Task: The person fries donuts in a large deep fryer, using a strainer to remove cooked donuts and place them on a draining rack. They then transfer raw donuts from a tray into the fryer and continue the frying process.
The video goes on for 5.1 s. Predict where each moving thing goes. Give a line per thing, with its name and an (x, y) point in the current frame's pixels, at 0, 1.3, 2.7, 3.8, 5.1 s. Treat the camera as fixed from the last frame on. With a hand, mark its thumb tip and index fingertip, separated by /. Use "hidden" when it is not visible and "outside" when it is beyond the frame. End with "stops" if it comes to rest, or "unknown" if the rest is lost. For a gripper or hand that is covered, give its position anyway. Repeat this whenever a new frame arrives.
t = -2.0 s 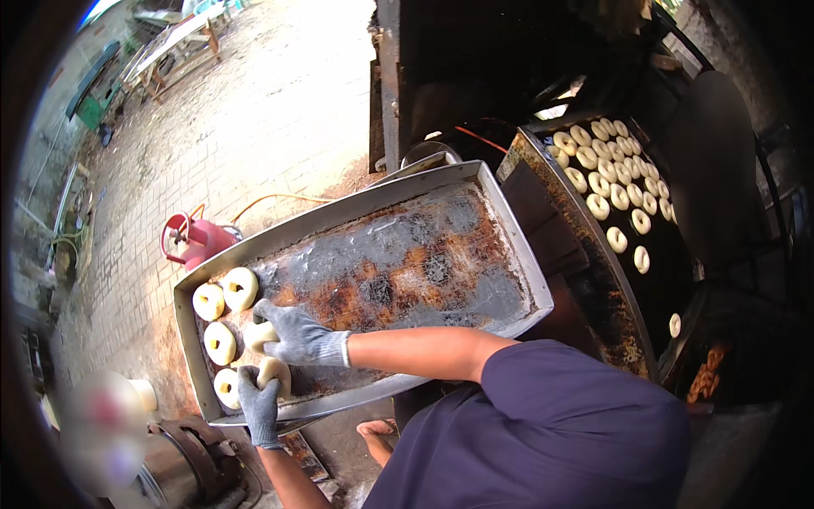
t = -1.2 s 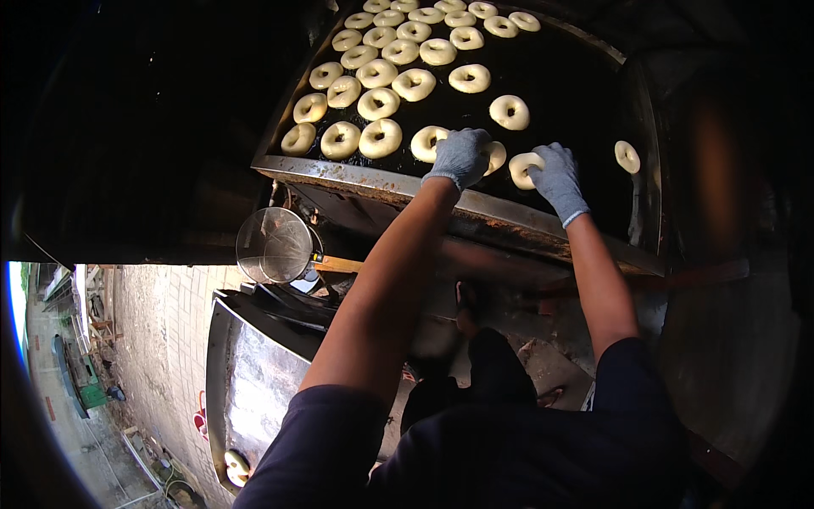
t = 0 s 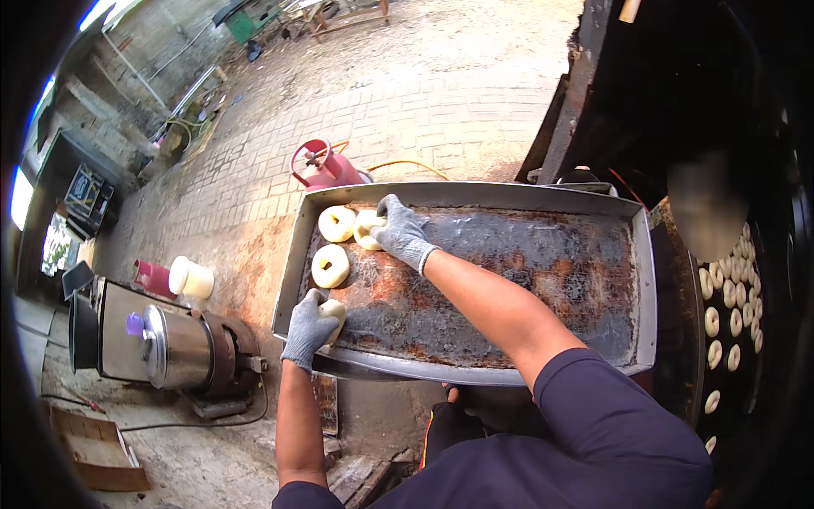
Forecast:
worn gray metal tray: (471, 280) (471, 280) (471, 280) (427, 290) (284, 386)
raw donut: (369, 229) (726, 363) hidden hidden hidden
raw donut: (331, 318) (725, 331) hidden hidden hidden
raw donut: (337, 224) (337, 224) (714, 345) hidden hidden
raw donut: (331, 266) (331, 266) (706, 372) hidden hidden
left hand: (333, 317)/(324, 302) (657, 285)/(660, 274) (714, 342)/(718, 338) (291, 330)/(296, 323) (283, 442)/(276, 437)
right hand: (376, 231)/(383, 211) (696, 327)/(698, 315) (706, 378)/(710, 375) (573, 345)/(563, 338) (371, 413)/(372, 411)

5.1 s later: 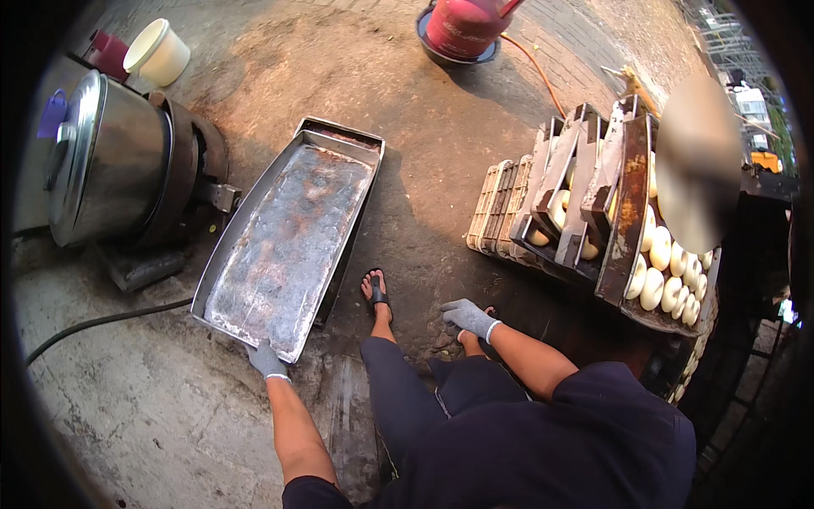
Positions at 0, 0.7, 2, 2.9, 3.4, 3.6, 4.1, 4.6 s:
worn gray metal tray: (290, 239) (618, 352) stops
raw donut: hidden (691, 320) (677, 386) (703, 380) hidden hidden hidden hidden
raw donut: hidden (677, 307) (689, 369) (710, 364) hidden hidden hidden hidden
raw donut: hidden (699, 296) (699, 296) (706, 298) (663, 396) stops
raw donut: hidden (694, 285) (694, 285) (699, 296) (679, 388) (679, 385) stops
raw donut: hidden (690, 317) (690, 317) (690, 317) (690, 317) (690, 317) (684, 315) (706, 372)
raw donut: hidden (701, 255) (701, 255) (701, 255) (701, 255) (701, 255) (687, 243) (714, 341)
left hand: (270, 336)/(251, 323) (670, 282)/(658, 271) (687, 370)/(687, 369) (694, 298)/(699, 286) (679, 386)/(680, 387) (682, 381)/(683, 381) (690, 236)/(685, 220) (711, 337)/(718, 332)
right hand: (445, 321)/(438, 316) (687, 333)/(688, 326) (669, 389)/(671, 390) (702, 302)/(707, 302) (666, 399)/(669, 398) (666, 399)/(668, 399) (684, 312)/(691, 302) (700, 375)/(706, 372)

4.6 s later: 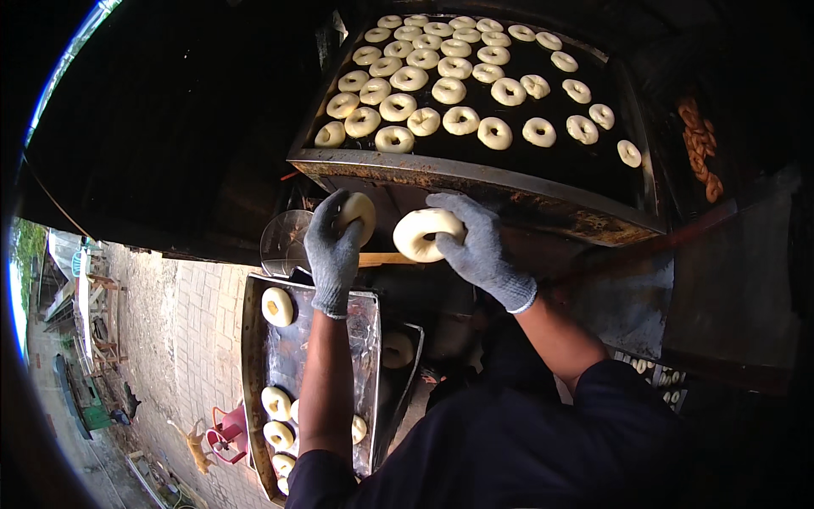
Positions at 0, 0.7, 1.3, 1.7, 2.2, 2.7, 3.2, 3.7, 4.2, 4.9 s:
raw donut: (427, 235) (512, 162) hidden hidden hidden hidden hidden hidden hidden hidden
raw donut: (357, 219) (439, 150) hidden hidden hidden hidden hidden hidden hidden hidden
raw donut: (277, 307) (277, 307) (279, 316) (527, 161) (555, 151) hidden hidden hidden hidden hidden
raw donut: (276, 403) (276, 403) (281, 401) (392, 179) (482, 145) hidden hidden hidden hidden hidden
raw donut: (298, 411) (298, 411) (298, 411) (298, 411) (298, 411) (309, 419) (349, 330) (553, 156) hidden hidden
raw donut: (280, 436) (280, 436) (280, 436) (280, 436) (280, 436) (281, 433) (286, 337) (517, 148) hidden hidden
raw donut: (357, 429) (357, 429) (357, 429) (357, 429) (357, 429) (357, 429) (357, 429) (357, 429) (357, 429) (393, 334)
raw donut: (309, 450) (309, 450) (309, 450) (309, 450) (309, 450) (309, 450) (309, 450) (309, 450) (309, 450) (328, 337)
left hand: (356, 226)/(341, 194) (392, 189)/(388, 181) (285, 400)/(275, 393) (389, 197)/(385, 164) (464, 135)/(462, 126) (269, 428)/(267, 430) (300, 341)/(278, 318) (510, 141)/(513, 133) (286, 386)/(283, 379) (337, 352)/(318, 321)
right hand: (443, 235)/(435, 201) (478, 182)/(474, 170) (283, 311)/(284, 298) (525, 166)/(525, 150) (566, 146)/(568, 137) (319, 402)/(306, 382) (363, 335)/(346, 311) (556, 155)/(557, 146) (363, 351)/(354, 340) (400, 347)/(385, 331)

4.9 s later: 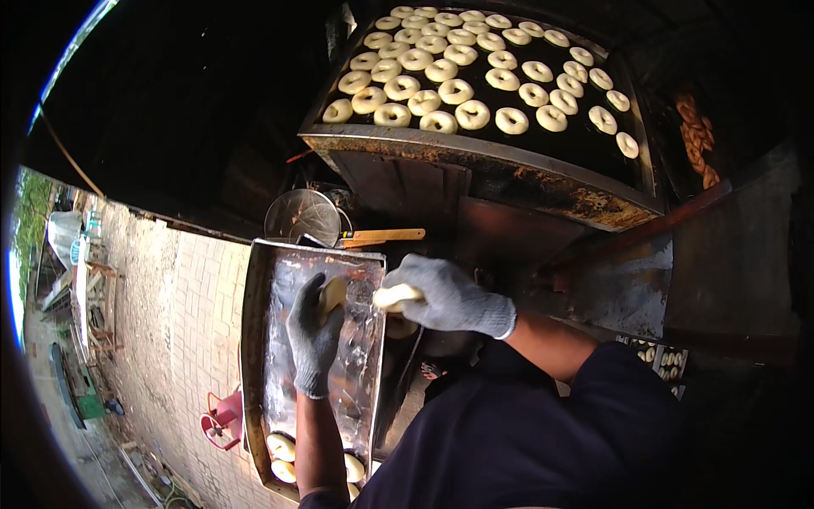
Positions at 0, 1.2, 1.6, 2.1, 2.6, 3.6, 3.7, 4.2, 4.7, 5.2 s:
raw donut: (281, 447) (283, 449) (285, 451) (418, 172) (505, 123) hidden hidden hidden hidden hidden
raw donut: (318, 461) (318, 461) (320, 475) (504, 166) (567, 138) hidden hidden hidden hidden hidden
raw donut: (285, 471) (285, 471) (285, 471) hidden hidden (289, 469) (269, 455) (475, 130) (504, 124) hidden
raw donut: (352, 468) (352, 468) (352, 468) hidden hidden (360, 484) (346, 468) (548, 141) (548, 140) hidden
left hand: (340, 315)/(322, 283) (269, 448)/(267, 448) (287, 446)/(276, 447) (418, 183)/(411, 156) (499, 110)/(500, 102) (287, 467)/(280, 469) (273, 454)/(261, 454) (466, 144)/(470, 124) (483, 138)/(486, 119) (300, 469)/(291, 469)
right hand: (406, 306)/(391, 288) (336, 423)/(321, 405) (324, 469)/(315, 461) (498, 185)/(496, 168) (583, 129)/(586, 119) (364, 478)/(349, 475) (355, 463)/(333, 462) (542, 149)/(543, 135) (556, 154)/(559, 140) (347, 445)/(338, 435)

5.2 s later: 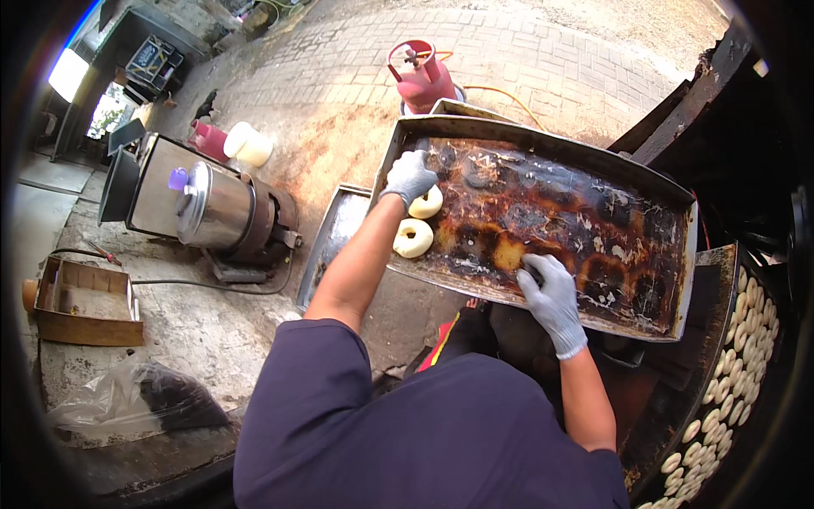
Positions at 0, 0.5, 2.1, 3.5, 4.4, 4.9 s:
rust-stained dark metal tray: (541, 227) (541, 227) (541, 227) (369, 223) (352, 235) (368, 226)
raw donut: (425, 200) (406, 164) hidden hidden hidden hidden
left hand: (436, 172)/(429, 157) (402, 174)/(394, 163) (600, 238)/(602, 230) (325, 340)/(325, 335) (331, 314)/(332, 311) (398, 236)/(401, 232)
right hand: (527, 276)/(532, 261) (407, 232)/(418, 217) (576, 483)/(578, 483) (388, 229)/(397, 212) (373, 291)/(374, 288) (529, 299)/(528, 298)

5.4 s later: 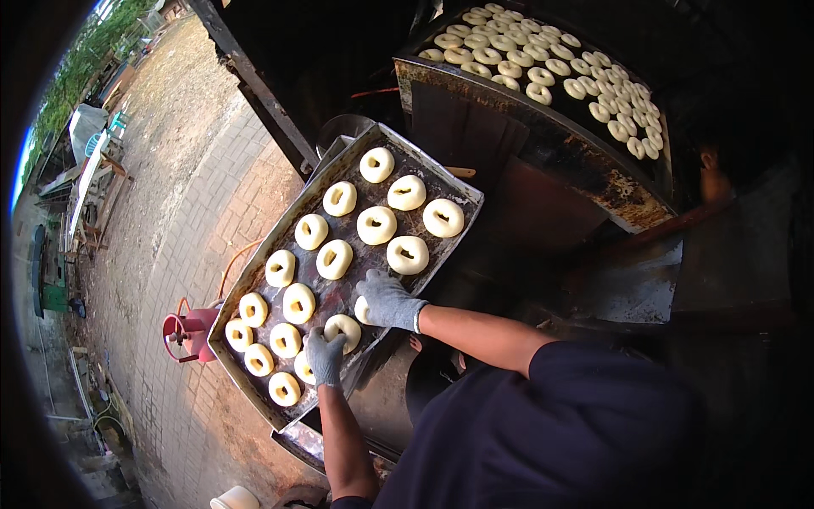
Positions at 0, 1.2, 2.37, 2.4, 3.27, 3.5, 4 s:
raw donut: (341, 333) (550, 85) hidden hidden hidden hidden hidden
raw donut: (368, 309) (574, 104) hidden hidden hidden hidden hidden
raw donut: (376, 225) (376, 225) (566, 102) (566, 106) hidden hidden hidden
raw donut: (407, 192) (407, 192) (593, 123) (589, 126) hidden hidden hidden
raw donut: (407, 255) (407, 255) (407, 255) (407, 255) (411, 266) (432, 230) (576, 104)
raw donut: (444, 218) (444, 218) (444, 218) (444, 218) (436, 242) (463, 197) (621, 151)
left hand: (339, 340)/(324, 332) (537, 98)/(535, 91) (561, 102)/(561, 99) (560, 105)/(560, 102) (412, 266)/(397, 257) (427, 243)/(419, 223) (571, 106)/(571, 103)
right hand: (371, 306)/(367, 287) (575, 118)/(576, 111) (591, 124)/(593, 121) (590, 126)/(593, 123) (438, 241)/(431, 219) (470, 203)/(470, 182) (621, 155)/(624, 148)

